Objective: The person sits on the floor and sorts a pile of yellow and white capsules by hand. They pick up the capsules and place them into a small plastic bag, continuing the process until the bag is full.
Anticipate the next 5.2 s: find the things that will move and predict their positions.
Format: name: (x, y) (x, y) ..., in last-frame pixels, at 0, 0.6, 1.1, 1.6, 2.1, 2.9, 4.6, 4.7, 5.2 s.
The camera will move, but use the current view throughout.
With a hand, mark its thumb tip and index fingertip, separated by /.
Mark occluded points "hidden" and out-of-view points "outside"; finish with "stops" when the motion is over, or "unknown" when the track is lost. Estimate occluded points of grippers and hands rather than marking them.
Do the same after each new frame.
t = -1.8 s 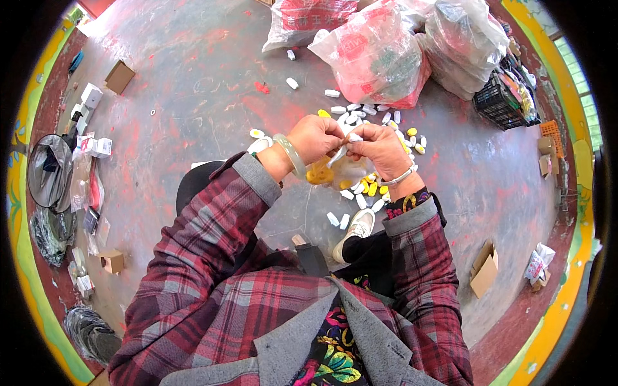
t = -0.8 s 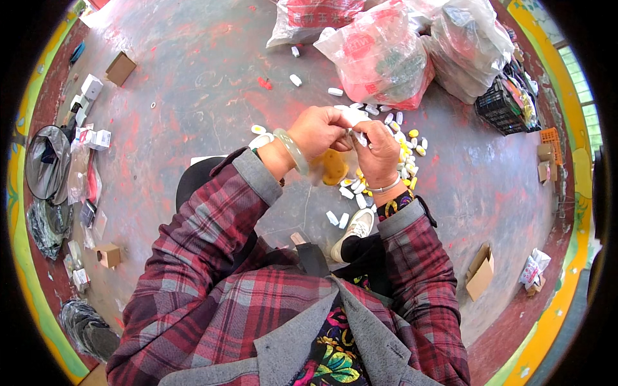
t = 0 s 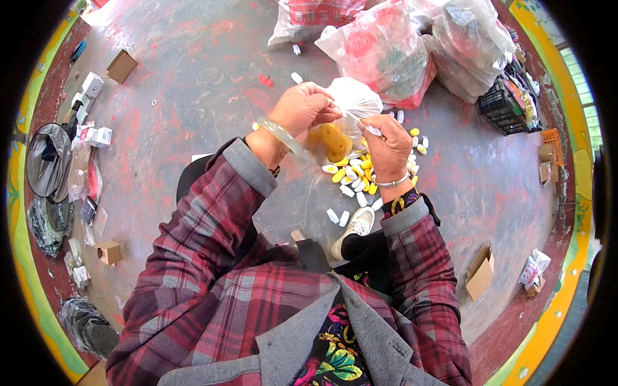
filled plastic bag of capsules: (344, 121) (277, 103) (176, 150) (177, 195) (174, 213) (185, 212) (185, 212) (185, 212) hidden
thin translucent plastic bag: hidden hidden (212, 178) (212, 178) (212, 178) (215, 171) (183, 144) (187, 129) (344, 177)
left hand: (329, 97)/(332, 97) (267, 74)/(265, 64) (169, 136)/(168, 130) (168, 197)/(169, 194) (172, 214)/(168, 214) (235, 186)/(228, 180) (159, 133)/(160, 135) (162, 122)/(164, 123) (362, 154)/(359, 157)
right hand: (364, 126)/(367, 122) (375, 135)/(370, 131) (350, 199)/(349, 198) (342, 188)/(342, 188) (335, 192)/(335, 191) (343, 194)/(344, 193) (344, 196)/(347, 195) (344, 195)/(344, 192) (394, 177)/(397, 137)

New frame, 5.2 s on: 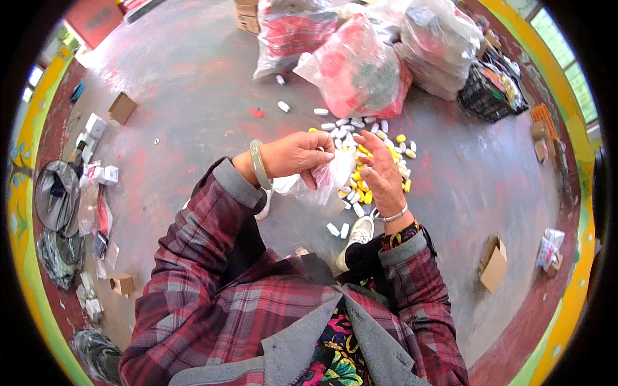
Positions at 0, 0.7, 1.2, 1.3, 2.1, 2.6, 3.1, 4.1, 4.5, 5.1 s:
thin translucent plastic bag: (321, 178) (347, 176) (334, 142) (336, 142) (333, 149) (340, 160) (362, 170) (352, 164) (350, 161) (333, 174)
left hand: (331, 155)/(330, 158) (344, 171)/(345, 170) (332, 129)/(332, 132) (332, 124)/(333, 128) (326, 120)/(338, 120) (339, 127)/(348, 135) (354, 155)/(353, 126) (343, 155)/(347, 149) (344, 159)/(344, 159) (341, 160)/(337, 161)
right hand: (363, 169)/(364, 136) (378, 162)/(376, 160) (352, 216)/(344, 208) (359, 193)/(359, 188) (388, 139)/(370, 133) (401, 143)/(396, 141) (408, 142)/(404, 142) (419, 142)/(414, 145) (404, 142)/(416, 128) (361, 165)/(363, 156)

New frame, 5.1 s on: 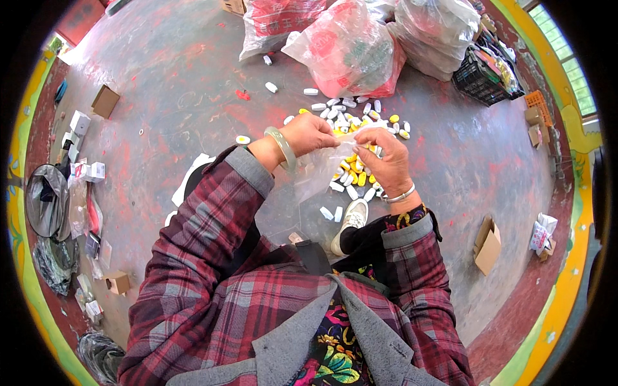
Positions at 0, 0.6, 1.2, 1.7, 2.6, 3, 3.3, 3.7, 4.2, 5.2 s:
thin translucent plastic bag: (330, 164) (326, 167) (334, 160) (335, 157) (343, 153) (350, 165) (349, 165) (350, 162) (347, 165) (349, 155)
left hand: (335, 144)/(331, 145) (337, 157)/(336, 153) (331, 154)/(332, 150) (328, 152)/(328, 148) (328, 153)/(328, 150) (336, 159)/(337, 157) (334, 151)/(342, 145) (325, 144)/(333, 130) (334, 144)/(332, 136) (320, 139)/(317, 125)
right hand: (358, 150)/(360, 140) (360, 149)/(361, 146) (386, 133)/(385, 133) (420, 126)/(418, 126) (442, 154)/(448, 148) (364, 160)/(358, 148) (365, 157)/(366, 156) (380, 150)/(384, 150) (355, 152)/(362, 153) (379, 147)/(382, 147)

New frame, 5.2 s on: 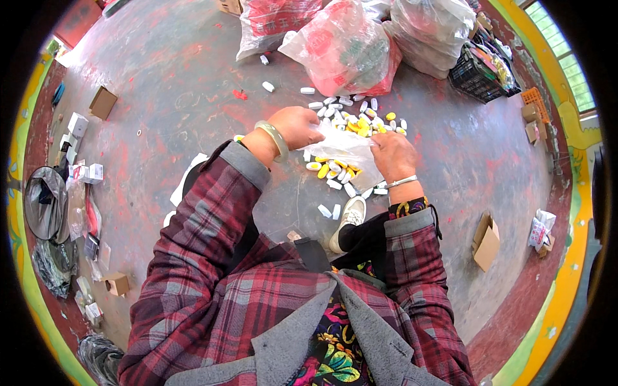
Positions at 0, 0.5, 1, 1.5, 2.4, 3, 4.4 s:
thin translucent plastic bag: (346, 152) (336, 126) (335, 130) (349, 147) (341, 141) (349, 143) (355, 121)
left hand: (316, 135)/(313, 122) (298, 96)/(300, 91) (279, 93)/(281, 89) (324, 122)/(329, 115) (317, 121)/(320, 118) (316, 126)/(314, 107) (302, 106)/(302, 100)
right hand: (375, 143)/(378, 142) (389, 138)/(386, 127) (384, 140)/(386, 125) (388, 131)/(386, 122) (372, 137)/(377, 121) (387, 129)/(385, 127) (406, 122)/(404, 117)

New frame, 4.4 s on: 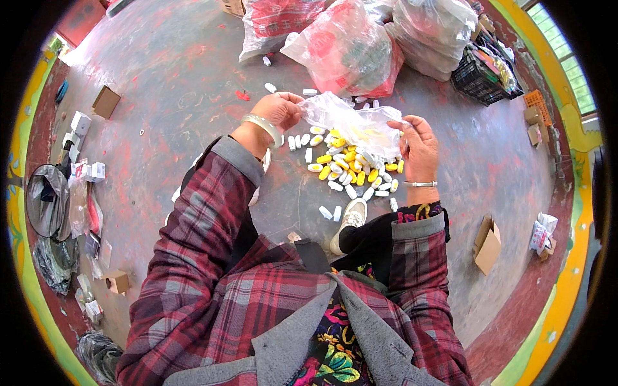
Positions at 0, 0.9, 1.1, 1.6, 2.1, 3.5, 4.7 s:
thin translucent plastic bag: (355, 123) (354, 137) (343, 144) (327, 160) (321, 152) (269, 159) (299, 167)
left hand: (303, 107)/(304, 101) (305, 99)/(309, 102) (302, 98)/(307, 97) (292, 149)/(302, 145) (274, 125)/(282, 121) (232, 156)/(235, 152) (272, 167)/(275, 164)
right hand: (407, 124)/(405, 118) (399, 133)/(396, 129) (401, 134)/(395, 125) (370, 174)/(360, 174) (374, 172)/(364, 170) (367, 194)/(368, 191) (360, 178)/(357, 170)

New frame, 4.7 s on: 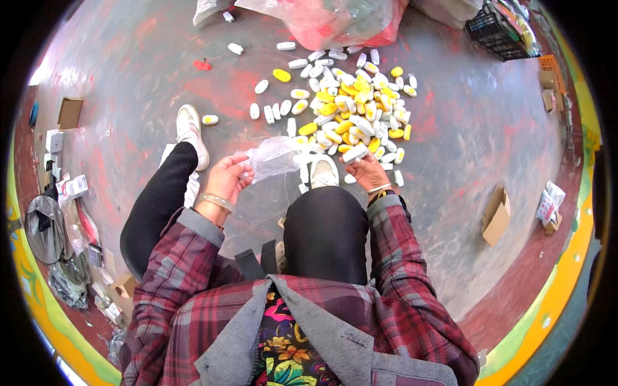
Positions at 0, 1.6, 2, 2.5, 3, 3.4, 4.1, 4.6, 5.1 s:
white capsule: hidden hidden hidden (319, 143) (267, 158) (270, 158) (267, 160) (268, 160) hidden
white capsule: hidden hidden hidden hidden hidden hidden (356, 128) (293, 156) hidden
left hand: (242, 164)/(246, 157) (251, 162)/(256, 167) (255, 163)/(264, 165) (252, 163)/(260, 163) stops
right hand: (358, 159)/(354, 146) (355, 121)/(357, 115) (364, 130)/(372, 122) (320, 134)/(313, 136) (295, 150)/(288, 145) (360, 124)/(366, 119) (356, 134)/(364, 132) (302, 162)/(304, 159) (358, 142)/(356, 141)

